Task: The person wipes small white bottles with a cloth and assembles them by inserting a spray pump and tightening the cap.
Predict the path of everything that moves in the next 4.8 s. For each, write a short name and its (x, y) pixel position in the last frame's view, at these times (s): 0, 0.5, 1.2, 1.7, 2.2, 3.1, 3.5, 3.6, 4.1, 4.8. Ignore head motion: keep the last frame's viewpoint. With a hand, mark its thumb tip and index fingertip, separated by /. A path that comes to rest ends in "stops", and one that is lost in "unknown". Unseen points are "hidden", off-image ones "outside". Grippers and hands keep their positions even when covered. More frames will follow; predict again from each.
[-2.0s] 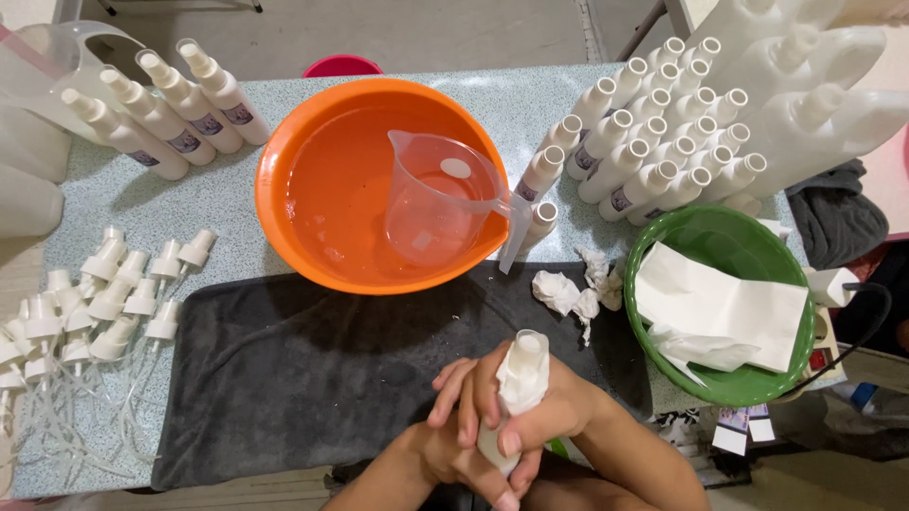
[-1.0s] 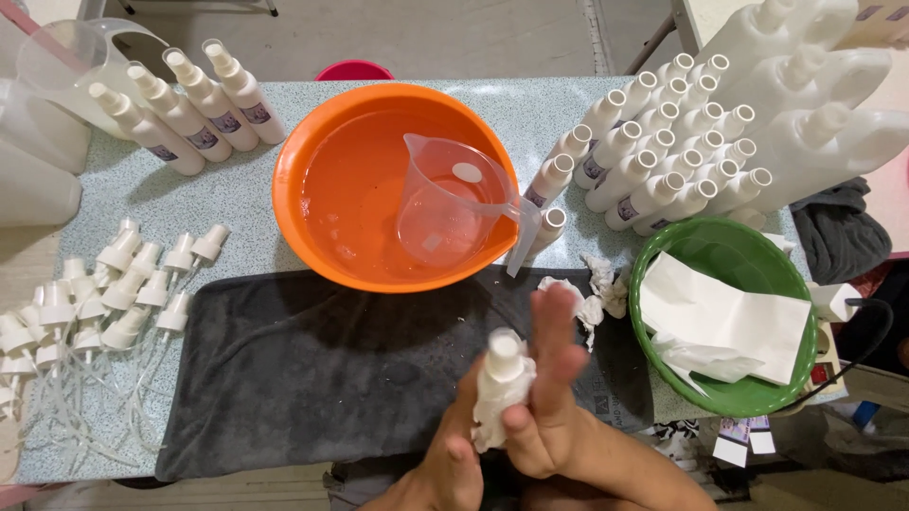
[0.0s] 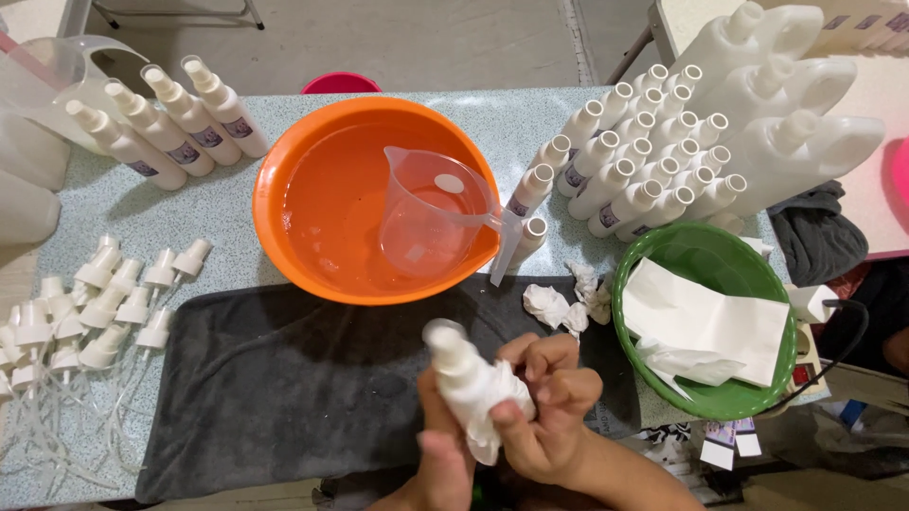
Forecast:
white spray bottle: (469, 380) (412, 350) (416, 359) (374, 372) (450, 399) (396, 367) (395, 373) (414, 372) (455, 393) (419, 388)
white wiping tissue: (493, 409) (439, 400) (444, 394) (438, 418) (471, 392) (430, 418) (432, 423) (441, 407) (467, 382) (436, 415)
left hand: (425, 443)/(470, 376) (403, 375)/(431, 321) (411, 399)/(407, 344) (385, 414)/(379, 354) (424, 414)/(456, 370) (377, 393)/(397, 358) (381, 385)/(405, 347) (402, 392)/(417, 361) (427, 391)/(448, 361) (385, 394)/(438, 368)
right hand: (505, 407)/(537, 397) (455, 412)/(454, 390) (472, 417)/(447, 405) (469, 429)/(441, 424) (482, 408)/(459, 408) (459, 435)/(429, 429) (457, 445)/(429, 437) (468, 434)/(442, 425) (480, 416)/(456, 406) (471, 441)/(441, 436)

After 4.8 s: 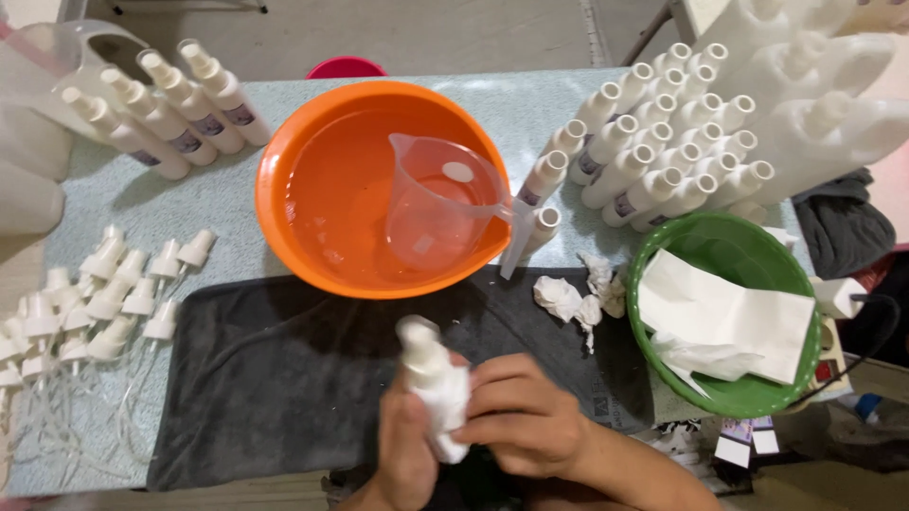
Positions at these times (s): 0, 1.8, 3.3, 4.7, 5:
white spray bottle: (432, 383) (500, 428) (500, 367) (517, 358) (517, 358)
strip of purple labels: (734, 440) (734, 440) (734, 440) (734, 440) (771, 442)
left hand: (398, 389)/(451, 363) (507, 475)/(502, 466) (511, 390)/(474, 343) (501, 373)/(472, 327) (471, 400)/(424, 370)
right hand: (487, 439)/(456, 433) outside (720, 464)/(620, 496) (838, 444)/(852, 449) (801, 431)/(810, 443)

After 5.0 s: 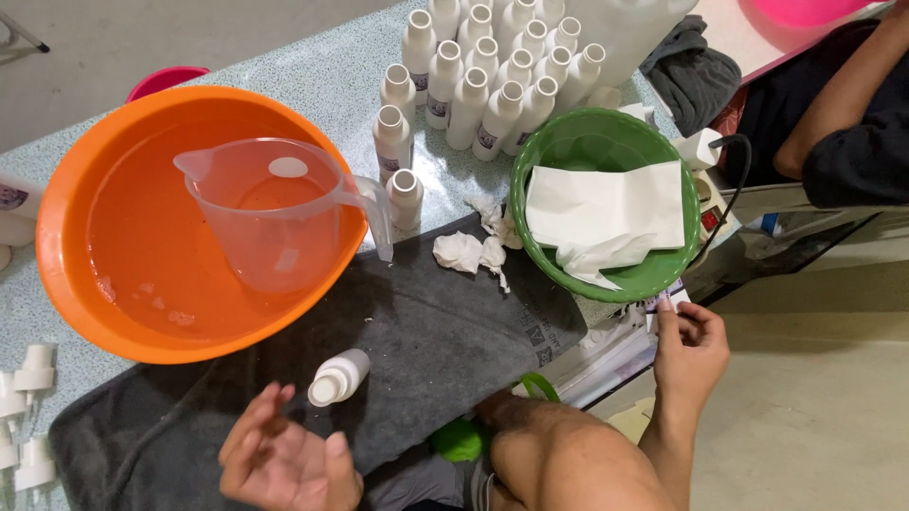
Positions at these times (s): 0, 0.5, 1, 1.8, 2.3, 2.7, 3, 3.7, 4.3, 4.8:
strip of purple labels: (659, 312) (794, 301) (712, 310) (532, 331) (577, 315) (538, 289) (532, 285) (525, 283) (538, 288) (550, 290)
left hand: (332, 432)/(256, 434) (338, 476)/(307, 496) outside/(549, 388) (543, 441)/(503, 413) (510, 412)/(521, 401) (496, 378)/(497, 369) (490, 371)/(498, 373) (493, 376)/(497, 380) (496, 375)/(498, 382) (512, 387)/(516, 393)
right hand: (667, 301)/(679, 307) (845, 414)/(888, 380) unknown

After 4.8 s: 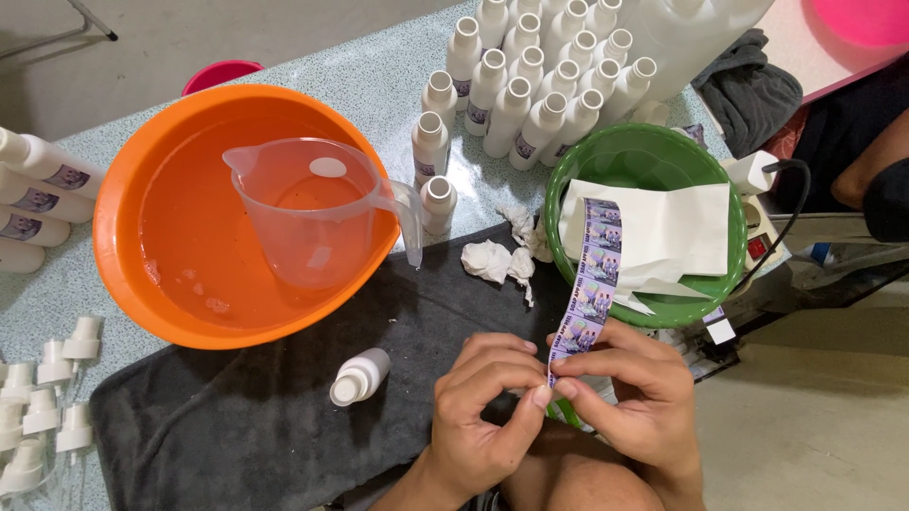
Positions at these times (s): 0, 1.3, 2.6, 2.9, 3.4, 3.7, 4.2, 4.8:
strip of purple labels: (595, 284) (637, 271) (857, 198) (794, 172) (744, 157) (722, 233) (693, 334) (695, 331)
single purple label: hidden (546, 389) (520, 394) stops
left hand: (543, 383)/(545, 390) (538, 389)/(534, 386) (512, 393)/(512, 394) stops
right hand: (553, 385)/(555, 368) (612, 363)/(608, 351) (831, 301)/(837, 263) (802, 259)/(825, 231) (759, 264)/(770, 241) (732, 283)/(739, 260) (715, 302)/(722, 277) (727, 305)/(745, 290)

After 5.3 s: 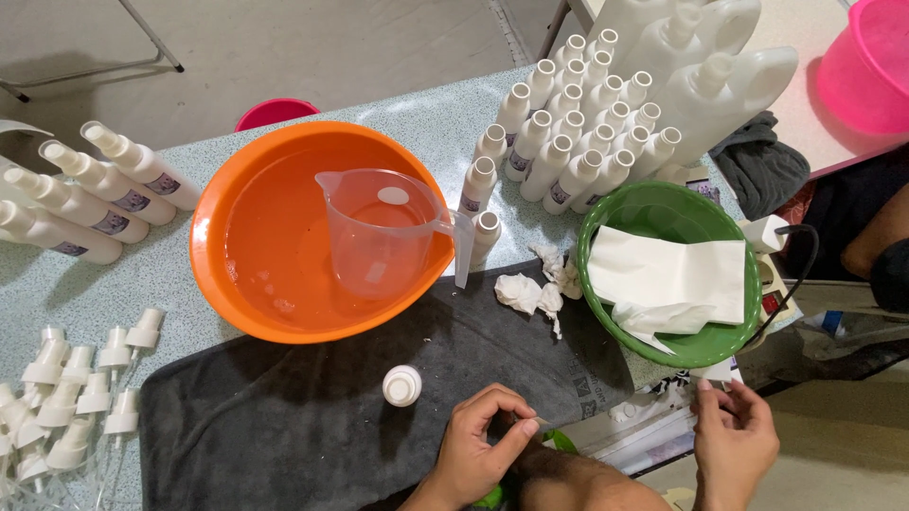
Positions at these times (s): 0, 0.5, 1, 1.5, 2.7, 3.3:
single purple label: (540, 419) (542, 420) (540, 422) (502, 478) (497, 415) (487, 403)
left hand: (532, 419)/(531, 422) (533, 420)/(530, 422) (529, 420)/(527, 421) (509, 492)/(485, 483) (403, 442)/(328, 411) (421, 402)/(382, 367)
right hand: (710, 382)/(729, 383) (721, 367)/(730, 368) (788, 404)/(787, 405) (597, 428)/(553, 420) (501, 410)/(505, 407) (499, 396)/(494, 393)

